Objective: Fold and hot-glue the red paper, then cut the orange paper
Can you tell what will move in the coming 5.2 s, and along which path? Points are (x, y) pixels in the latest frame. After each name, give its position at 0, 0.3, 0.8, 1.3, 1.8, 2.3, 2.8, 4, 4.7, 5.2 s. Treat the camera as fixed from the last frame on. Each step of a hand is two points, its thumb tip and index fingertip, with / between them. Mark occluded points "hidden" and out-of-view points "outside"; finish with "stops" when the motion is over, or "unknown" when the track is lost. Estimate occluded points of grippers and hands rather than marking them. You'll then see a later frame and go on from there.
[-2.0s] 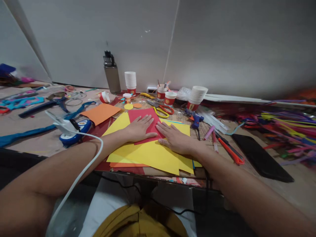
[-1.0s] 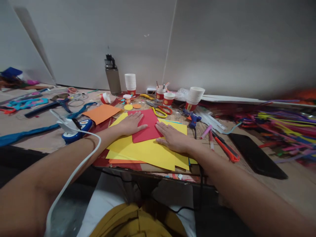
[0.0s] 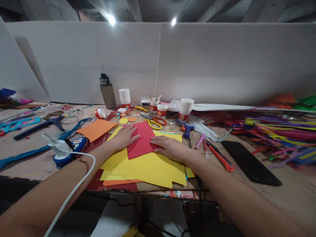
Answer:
folded red paper: (140, 140) (140, 140) (140, 140) (140, 138) (140, 139) (140, 139) (136, 135) (132, 134) stops
blue hot glue gun: (187, 129) (187, 129) (187, 129) (187, 129) (187, 129) (186, 126) (189, 119) (164, 133) (165, 131) (163, 133)
left hand: (139, 136)/(136, 128) (140, 137)/(136, 128) (140, 136)/(140, 130) (140, 136)/(141, 132) (142, 147)/(142, 147) (141, 151)/(138, 152) (137, 144)/(134, 144) (142, 141)/(141, 142) stops
right hand: (154, 151)/(149, 143) (154, 151)/(149, 142) (154, 150)/(149, 145) (154, 145)/(151, 146) (153, 143)/(153, 145) (181, 126)/(189, 127) (185, 127)/(186, 124) (165, 141)/(167, 138) (166, 136)/(168, 137) (163, 137)/(166, 138)

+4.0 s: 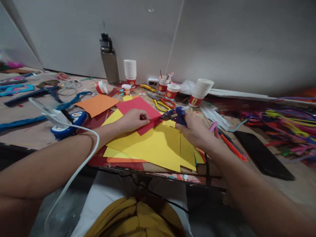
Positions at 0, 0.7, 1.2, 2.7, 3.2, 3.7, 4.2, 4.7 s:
blue hot glue gun: (175, 115) (176, 114) (174, 116) (178, 116) (173, 120) (166, 121) (166, 120) (172, 118)
left hand: (149, 121)/(147, 123) (149, 121)/(148, 123) (150, 121)/(147, 123) (149, 122)/(147, 123) (144, 125)/(140, 126) (143, 126)/(139, 127) stops
right hand: (176, 124)/(177, 121) (177, 119)/(179, 120) (174, 120)/(177, 121) (178, 121)/(180, 122) (174, 125)/(175, 127) (168, 126)/(169, 126) (166, 126)/(169, 126) (171, 124)/(172, 124)

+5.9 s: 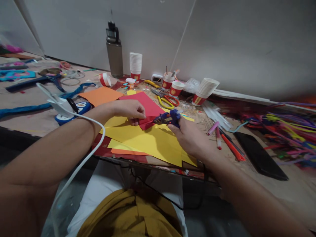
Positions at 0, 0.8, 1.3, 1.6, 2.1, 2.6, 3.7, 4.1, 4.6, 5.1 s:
blue hot glue gun: (169, 118) (166, 118) (159, 119) (157, 119) (155, 119) (166, 119) (170, 119) (162, 120) (160, 121) (164, 121)
right hand: (172, 123)/(173, 123) (165, 124)/(167, 123) (159, 126)/(160, 124) (158, 125)/(160, 123) (155, 126)/(157, 123) (166, 126)/(169, 126) (171, 125)/(173, 126) (164, 127)/(166, 126) (161, 127)/(163, 128) (164, 127)/(167, 130)

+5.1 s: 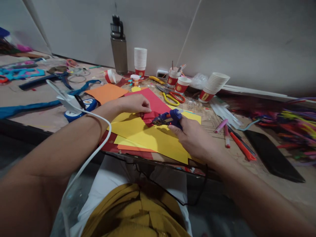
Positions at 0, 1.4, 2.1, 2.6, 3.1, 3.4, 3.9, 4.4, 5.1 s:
folded red paper: (146, 106) (146, 106) (146, 106) (149, 105) (148, 105) (149, 105) (149, 105) (149, 106) (162, 108)
blue hot glue gun: (169, 118) (172, 118) (171, 116) (186, 109) (190, 107) (189, 108) (190, 108) (191, 107) (223, 103)
left hand: (149, 113)/(145, 114) (149, 112)/(146, 115) (149, 113)/(145, 115) (157, 116)/(154, 116) (155, 114)/(153, 115) (155, 113)/(152, 114) (155, 114)/(152, 115) (156, 114)/(152, 115) (160, 119)/(155, 122)
right hand: (169, 125)/(172, 127) (172, 125)/(175, 127) (172, 122)/(174, 120) (186, 115)/(188, 117) (189, 115)/(192, 116) (188, 115)/(191, 116) (190, 114)/(193, 115) (189, 114)/(192, 115) (218, 100)/(215, 105)

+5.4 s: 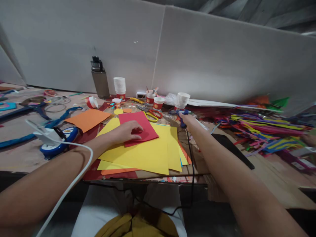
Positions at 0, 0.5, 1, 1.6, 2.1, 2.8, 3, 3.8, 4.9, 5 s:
folded red paper: (137, 128) (136, 128) (136, 128) (136, 128) (136, 128) (136, 128) (136, 128) (133, 128) (148, 110) (148, 111)
left hand: (142, 137)/(143, 131) (143, 143)/(140, 123) (138, 146)/(136, 123) (138, 149)/(137, 123) (134, 115)/(131, 109) (138, 131)/(130, 121) (133, 125)/(127, 119) (128, 112)/(130, 113) (120, 101)/(126, 100) (129, 110)/(132, 107)
right hand: (177, 112)/(177, 117) (146, 132)/(145, 119) (160, 136)/(160, 128) (133, 134)/(136, 121) (133, 137)/(134, 124) (144, 139)/(145, 125) (145, 128)/(147, 117) (132, 139)/(131, 122) (167, 106)/(162, 103) (165, 107)/(161, 105)

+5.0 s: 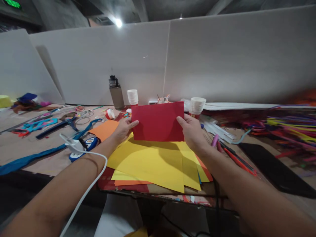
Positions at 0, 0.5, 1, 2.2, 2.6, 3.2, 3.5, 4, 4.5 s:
folded red paper: (157, 122) (159, 127) (157, 127) (156, 125) (149, 125) (150, 125) (153, 125) (159, 128) (157, 130)
left hand: (140, 121)/(143, 117) (144, 124)/(144, 121) (144, 125)/(143, 123) (143, 127)/(144, 123) (126, 114)/(142, 120) (138, 121)/(137, 116) (140, 122)/(138, 119) (141, 132)/(144, 129) (141, 126)/(145, 125)
right hand: (176, 116)/(172, 114) (170, 125)/(169, 122) (172, 123)/(168, 126) (168, 127)/(167, 126) (171, 128)/(162, 126) (169, 126)/(174, 110) (166, 131)/(167, 127) (174, 124)/(174, 122) (168, 132)/(168, 129)

